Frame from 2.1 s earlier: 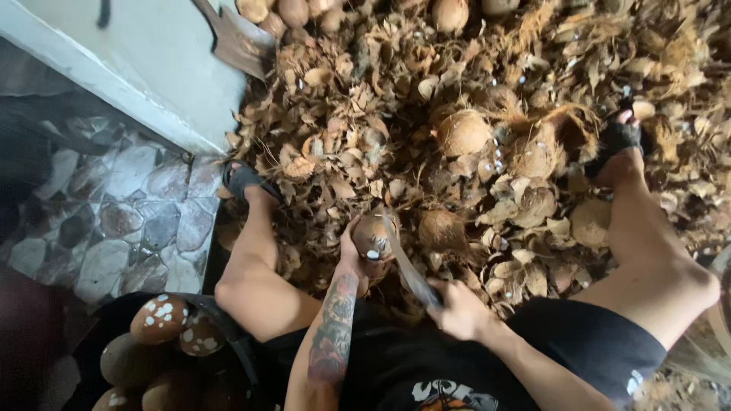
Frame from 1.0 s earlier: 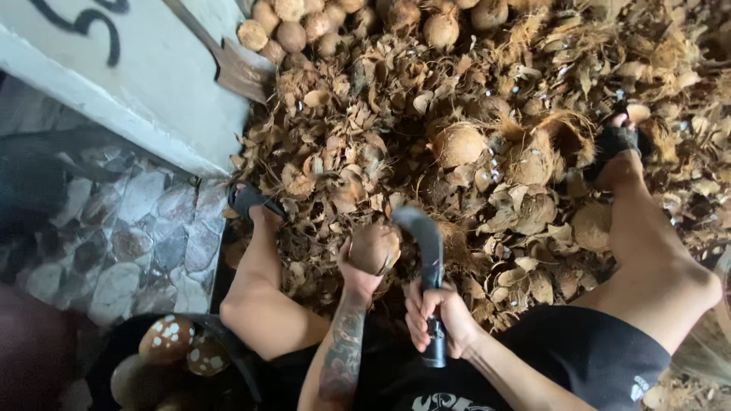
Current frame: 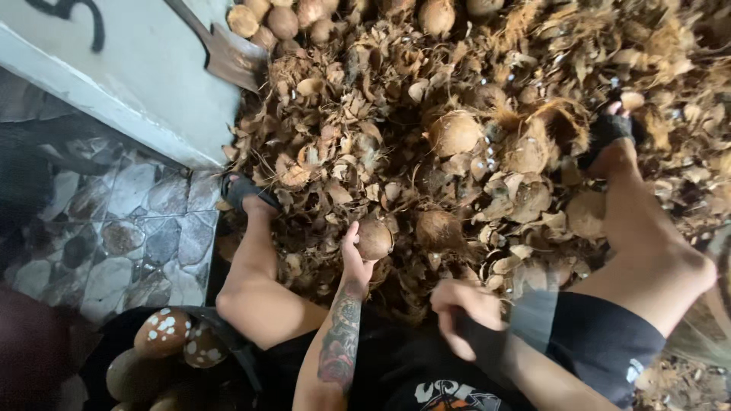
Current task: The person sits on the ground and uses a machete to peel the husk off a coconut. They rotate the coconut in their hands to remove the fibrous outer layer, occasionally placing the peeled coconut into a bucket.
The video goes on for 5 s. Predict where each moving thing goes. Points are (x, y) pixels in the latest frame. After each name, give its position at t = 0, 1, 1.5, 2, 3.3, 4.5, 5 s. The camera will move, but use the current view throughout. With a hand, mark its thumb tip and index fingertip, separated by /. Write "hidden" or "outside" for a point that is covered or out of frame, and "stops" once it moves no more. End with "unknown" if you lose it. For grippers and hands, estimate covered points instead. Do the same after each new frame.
curved machete with black handle: (512, 337) (432, 261) (426, 245) (425, 258) (410, 276) (474, 174) (497, 143)
left hand: (357, 228)/(363, 231) (360, 242)/(360, 227) (347, 226)/(378, 223) (355, 233)/(373, 229) (364, 226)/(371, 229) (357, 231)/(373, 235) (350, 227)/(369, 223)
right hand: (438, 316)/(438, 310) (443, 311)/(442, 309) (439, 300)/(450, 304) (444, 306)/(452, 315) (436, 317)/(443, 315) (458, 209)/(473, 208) (488, 172)/(510, 161)

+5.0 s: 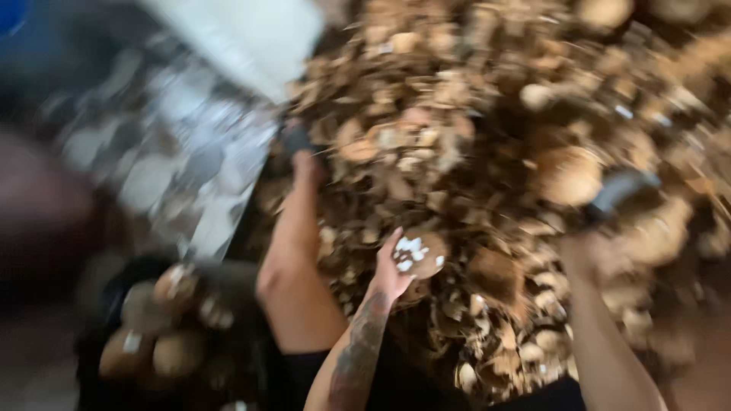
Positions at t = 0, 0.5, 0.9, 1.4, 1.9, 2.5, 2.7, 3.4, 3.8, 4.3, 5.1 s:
curved machete with black handle: (611, 196) hidden hidden hidden (613, 214) stops
smooth brown coconut with white patches: (419, 253) (247, 230) (92, 291) (134, 280) (112, 293) stops
fibrous brown coconut: (495, 275) (495, 275) (495, 275) (495, 275) (495, 275) (490, 271) (486, 267) (460, 276) (458, 314) (453, 348) (447, 341)
left hand: (401, 236)/(422, 239) (224, 233)/(228, 216) (6, 335)/(81, 289) (104, 289)/(116, 285) (153, 173)/(163, 175) (520, 283)/(468, 270) (515, 276)/(463, 267) (449, 245)/(458, 251) (456, 263)/(467, 282) (452, 283)/(453, 300) (452, 293)/(464, 302)
right hand: (583, 227)/(617, 225) (290, 235)/(281, 196) (136, 265)/(123, 244) (147, 258)/(136, 242) (434, 148)/(434, 144) (585, 299)/(585, 303) (575, 282)/(575, 286) (494, 339)/(504, 283) (436, 356)/(478, 298) (454, 346)/(472, 343) (535, 280)/(547, 269)

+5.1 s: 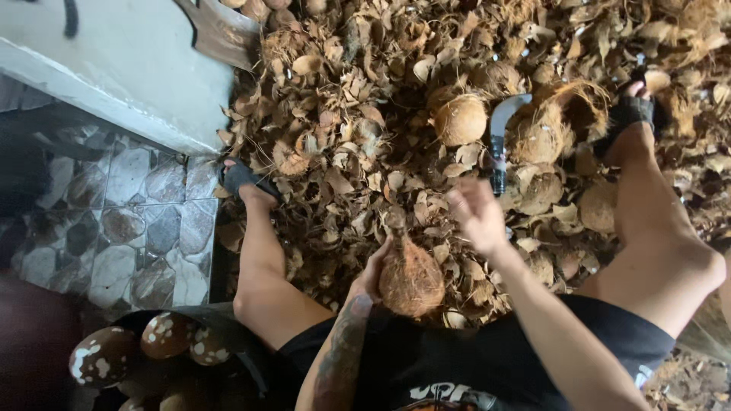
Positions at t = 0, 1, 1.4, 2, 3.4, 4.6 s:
curved machete with black handle: (498, 137) (497, 136) (498, 135) (427, 257) (427, 265) (469, 271)
fibrous brown coconut: (410, 280) (375, 243) (366, 235) (379, 250) (374, 246) (368, 252)
left hand: (392, 235)/(418, 248) (349, 234)/(366, 234) (338, 229)/(355, 228) (365, 232)/(376, 232) (345, 238)/(364, 223) (333, 241)/(364, 232)
right hand: (450, 199)/(459, 189) (486, 178)/(500, 169) (486, 176)/(487, 186) (452, 292)/(454, 284) (443, 308)/(446, 312) (457, 311)/(461, 316)

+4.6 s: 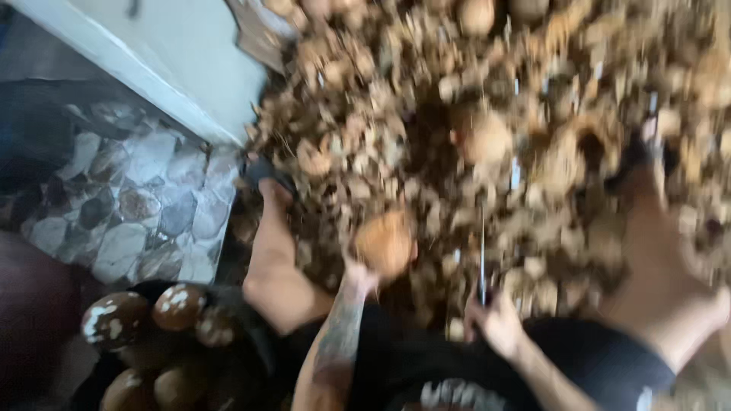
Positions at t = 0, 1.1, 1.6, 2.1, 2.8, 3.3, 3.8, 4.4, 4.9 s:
curved machete with black handle: (482, 268) (451, 298) (432, 277) (530, 340) (468, 290) (487, 258) (465, 253) (463, 243) (452, 259)
left hand: (350, 231)/(379, 228) (372, 231)/(389, 238) (367, 227)/(383, 221) (367, 234)/(390, 234) (375, 232)/(392, 233) (363, 233)/(387, 230) (354, 234)/(379, 224) (362, 233)/(379, 228) (354, 239)/(380, 229)
right hand: (467, 306)/(471, 311) (455, 322)/(462, 332) (449, 315)/(448, 303) (464, 316)/(458, 314) (448, 347)/(456, 351) (475, 302)/(479, 310) (471, 308)/(475, 283) (467, 306)/(471, 302) (464, 310)/(470, 325)

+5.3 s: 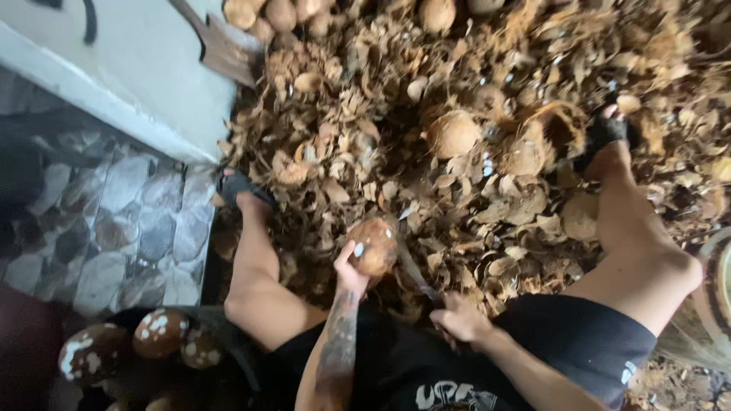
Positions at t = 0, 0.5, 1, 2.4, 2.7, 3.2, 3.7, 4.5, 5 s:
curved machete with black handle: (417, 277) (456, 283) (537, 339) (414, 269) (418, 274) (434, 275) (415, 275) (426, 252) (442, 261)
left hand: (353, 247)/(373, 236) (352, 241)/(374, 235) (360, 241)/(360, 236) (350, 240)/(370, 245) (342, 240)/(371, 229) (338, 238)/(366, 227) (344, 241)/(369, 237) (344, 243)/(378, 232) (333, 251)/(360, 234)
right hand: (438, 322)/(444, 324) (438, 316)/(441, 313) (438, 306)/(437, 300) (440, 328)/(452, 339) (410, 328)/(418, 330) (440, 312)/(451, 309) (434, 322)/(447, 327) (437, 310)/(441, 318) (452, 307)/(465, 277)

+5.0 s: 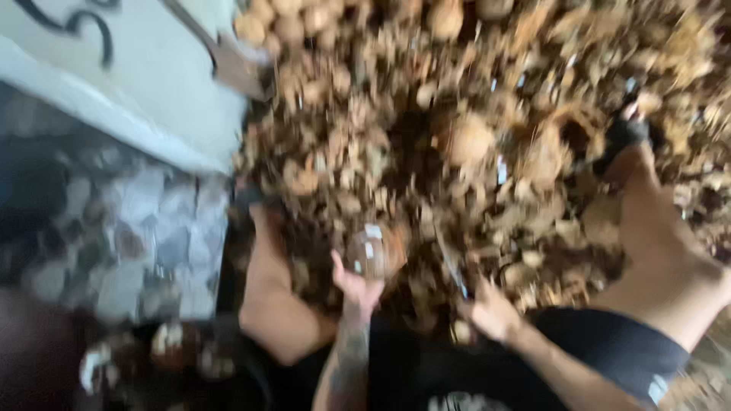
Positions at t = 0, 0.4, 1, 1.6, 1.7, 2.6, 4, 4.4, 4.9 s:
curved machete with black handle: (452, 265) (424, 291) (437, 281) (476, 330) (457, 264) outside outside outside hidden
fibrous brown coconut: (375, 251) (382, 253) (384, 260) (381, 253) (379, 247) outside outside outside outside
left hand: (340, 252)/(368, 236) (365, 243)/(379, 239) (372, 245)/(384, 246) (362, 240)/(382, 240) (356, 237)/(374, 237) outside outside outside outside
right hand: (461, 312)/(476, 282) (444, 326)/(444, 328) (458, 321)/(459, 292) (459, 321)/(454, 321) (463, 315)/(468, 326) outside outside outside unknown

